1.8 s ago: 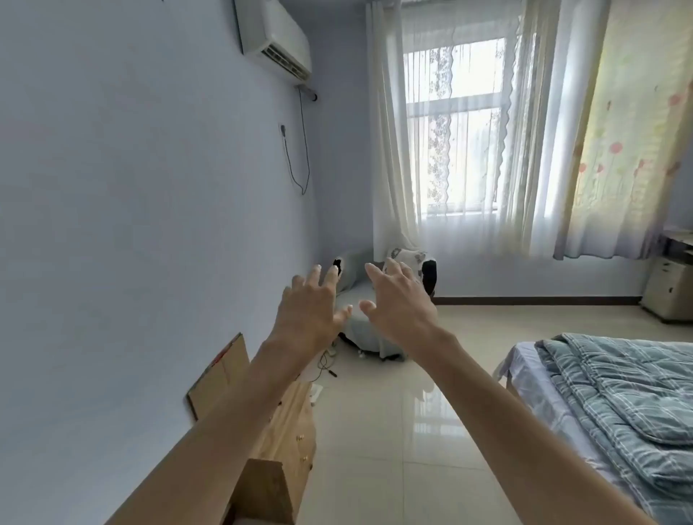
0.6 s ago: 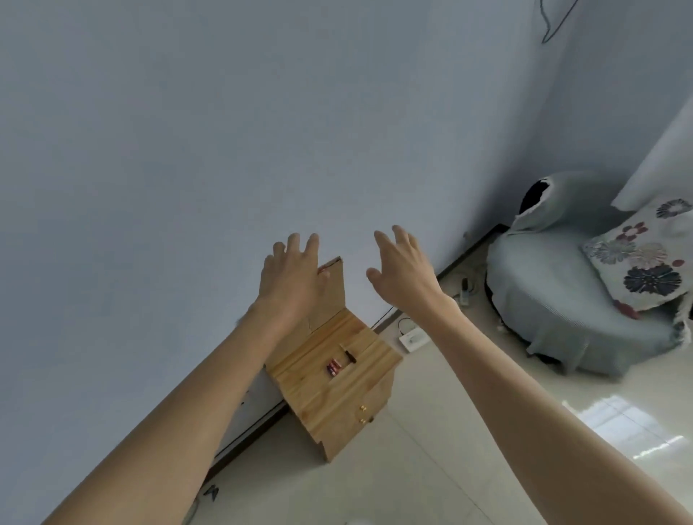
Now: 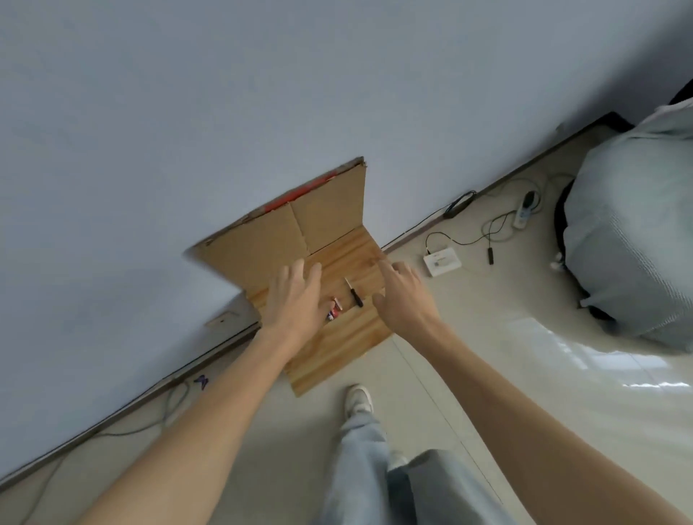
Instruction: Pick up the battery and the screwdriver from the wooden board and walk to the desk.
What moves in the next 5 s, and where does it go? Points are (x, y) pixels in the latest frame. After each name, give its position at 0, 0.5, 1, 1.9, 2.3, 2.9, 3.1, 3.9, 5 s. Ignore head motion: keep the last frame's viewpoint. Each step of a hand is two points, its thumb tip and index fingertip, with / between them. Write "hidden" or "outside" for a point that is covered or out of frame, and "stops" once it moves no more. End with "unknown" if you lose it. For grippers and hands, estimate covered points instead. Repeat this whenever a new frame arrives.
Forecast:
bunch of red and blue batteries: (334, 308) (334, 308) (334, 308) (335, 304) (335, 301) (399, 240) (505, 203) hidden hidden
small black-handled screwdriver: (354, 293) (354, 293) (354, 293) (353, 294) (360, 293) (436, 259) (539, 231) outside hidden
left hand: (334, 300)/(315, 264) (342, 315)/(323, 286) (347, 315)/(335, 294) (344, 311)/(336, 301) (344, 308)/(337, 297) (410, 253)/(407, 235) (511, 221)/(507, 195) outside unknown
right hand: (389, 294)/(384, 274) (372, 308)/(370, 288) (358, 304)/(360, 287) (358, 301)/(354, 286) (362, 299)/(362, 286) (431, 271)/(434, 253) (528, 245)/(532, 223) outside unknown

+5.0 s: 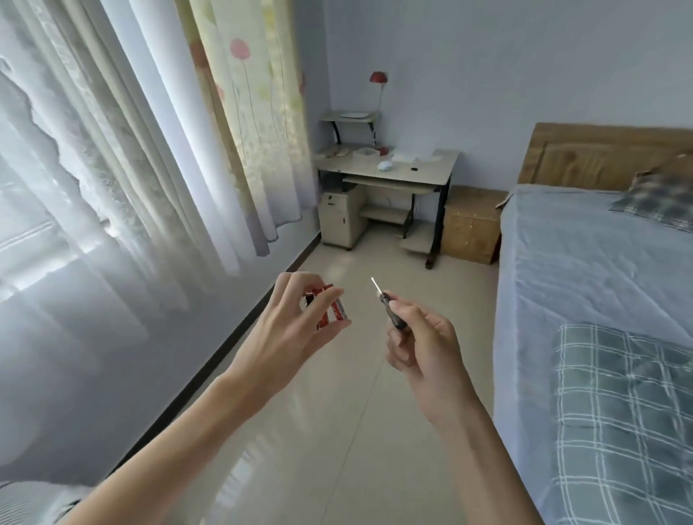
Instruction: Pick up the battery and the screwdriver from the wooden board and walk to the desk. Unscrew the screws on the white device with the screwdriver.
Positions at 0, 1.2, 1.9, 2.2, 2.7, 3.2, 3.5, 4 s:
bunch of red and blue batteries: (326, 307) (394, 132) (400, 106) (398, 98) (403, 114) (402, 145) (400, 154) (400, 159)
small black-handled screwdriver: (387, 302) (419, 128) (424, 107) (425, 102) (435, 112) (436, 142) (429, 154) (426, 162)
left hand: (343, 316)/(332, 288) (399, 138)/(397, 128) (404, 110)/(403, 104) (402, 101)/(401, 95) (405, 118)/(405, 113) (403, 147)/(403, 145) (400, 157)/(401, 156) (402, 161)/(403, 160)
right hand: (390, 308)/(377, 305) (416, 130)/(418, 126) (423, 110)/(424, 103) (423, 105)/(425, 98) (434, 114)/(435, 110) (435, 142)/(437, 142) (428, 153)/(431, 154) (425, 161)/(428, 162)

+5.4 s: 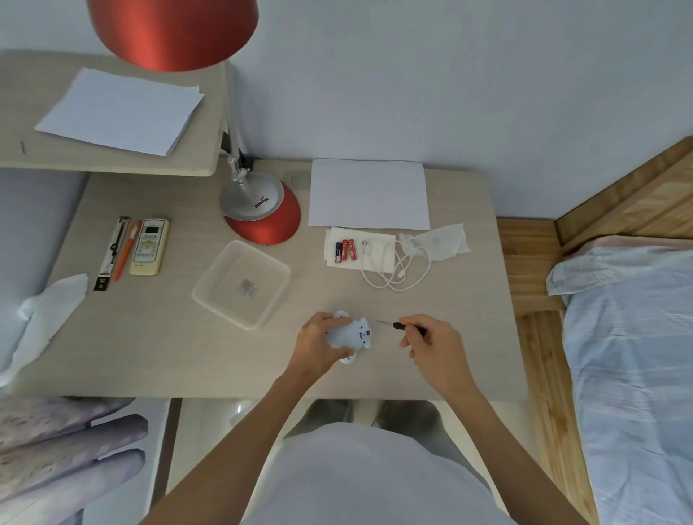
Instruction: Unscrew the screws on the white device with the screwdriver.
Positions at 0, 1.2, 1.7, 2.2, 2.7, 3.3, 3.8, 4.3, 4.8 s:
small black-handled screwdriver: (401, 326) (388, 322) (387, 327) (386, 325) (388, 326) (388, 331) (388, 333) stops
right hand: (414, 328)/(401, 323) (390, 323)/(385, 326) (386, 325)/(389, 329) (386, 323)/(388, 323) (386, 323)/(390, 325) (383, 325)/(391, 329) (381, 330)/(388, 330) (381, 335)/(386, 330) (379, 337)/(385, 332)

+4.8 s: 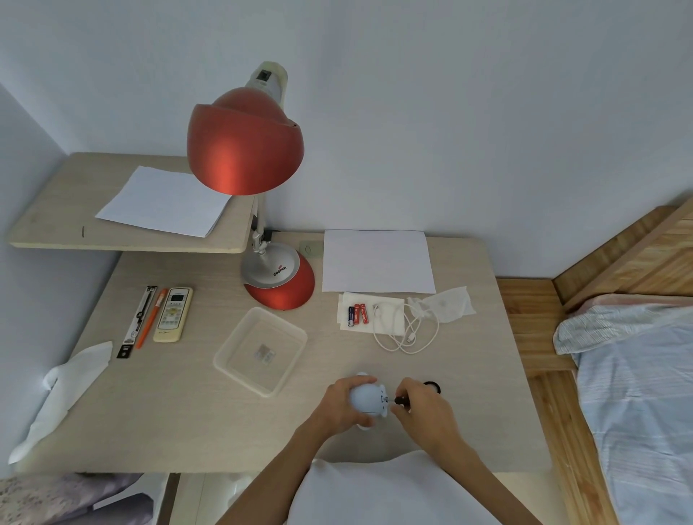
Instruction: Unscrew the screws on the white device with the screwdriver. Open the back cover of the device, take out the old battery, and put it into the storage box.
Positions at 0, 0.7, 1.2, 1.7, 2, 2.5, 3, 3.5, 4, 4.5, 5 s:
small black-handled screwdriver: (401, 401) (406, 394) (469, 395) (473, 404) (475, 407) (477, 413) stops
white bear-shaped device: (368, 399) (368, 399) (367, 400) (365, 398) (365, 398) (360, 399) (356, 401) (351, 402) (354, 404) (360, 409) (361, 411)
left hand: (376, 423)/(373, 378) (377, 422)/(373, 379) (375, 424)/(372, 382) (374, 421)/(371, 381) (372, 423)/(370, 381) (366, 422)/(360, 379) (363, 423)/(356, 382) (325, 409)/(338, 377) (338, 423)/(363, 395) (343, 422)/(376, 398) (343, 422)/(376, 396)
right hand: (395, 402)/(401, 396) (400, 394)/(405, 395) (464, 396)/(464, 401) (469, 408)/(475, 414) (455, 392)/(467, 371) (391, 410)/(384, 373) (372, 412)/(367, 388) (371, 413)/(368, 389) (370, 410)/(368, 392) (369, 415)/(368, 395) (367, 422)/(363, 396)

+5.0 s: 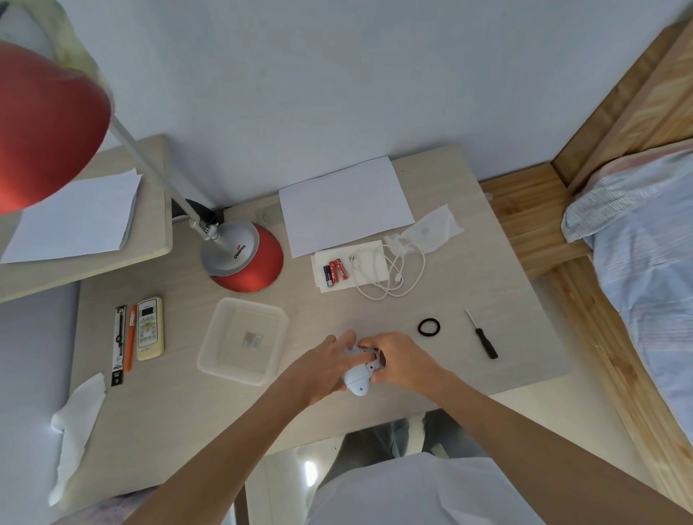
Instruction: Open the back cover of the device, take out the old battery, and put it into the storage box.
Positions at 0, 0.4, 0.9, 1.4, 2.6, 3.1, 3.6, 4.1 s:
white battery cover: hidden hidden (352, 360) (290, 359) (254, 409) stops
left hand: (347, 384)/(373, 350) (350, 384)/(372, 351) (345, 405)/(366, 359) (303, 403)/(307, 350) (246, 407)/(245, 393) (348, 374)/(330, 344) (359, 384)/(365, 355) (354, 383)/(369, 346)

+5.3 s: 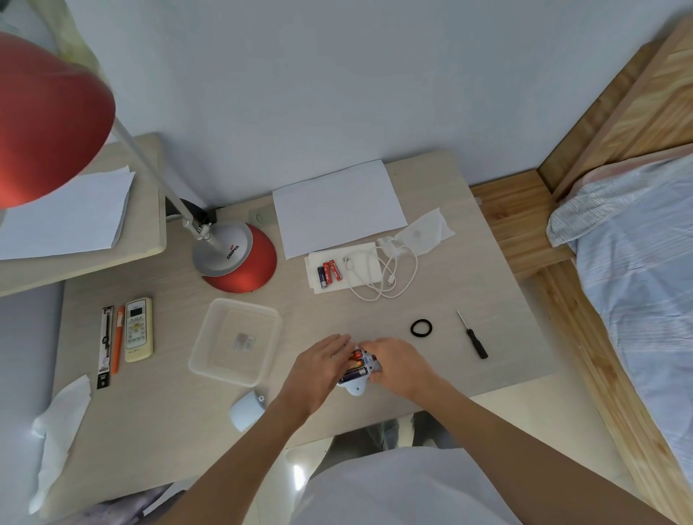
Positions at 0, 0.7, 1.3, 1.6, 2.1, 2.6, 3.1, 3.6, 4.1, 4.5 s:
orange battery: (356, 354) (362, 353) (256, 344) (242, 345) (246, 346) stops
left hand: (347, 367)/(350, 344) (355, 371)/(355, 348) (264, 345)/(258, 336) (249, 343)/(245, 343) (254, 347)/(243, 336) (351, 396)/(343, 347) (359, 387)/(349, 350) stops
right hand: (367, 368)/(360, 346) (371, 370)/(365, 349) (369, 374)/(361, 352) (370, 373)/(363, 351) (367, 374)/(362, 349) (369, 371)/(362, 346) (369, 375)/(365, 352) (378, 370)/(353, 337) (393, 381)/(349, 365) (382, 377)/(345, 362)

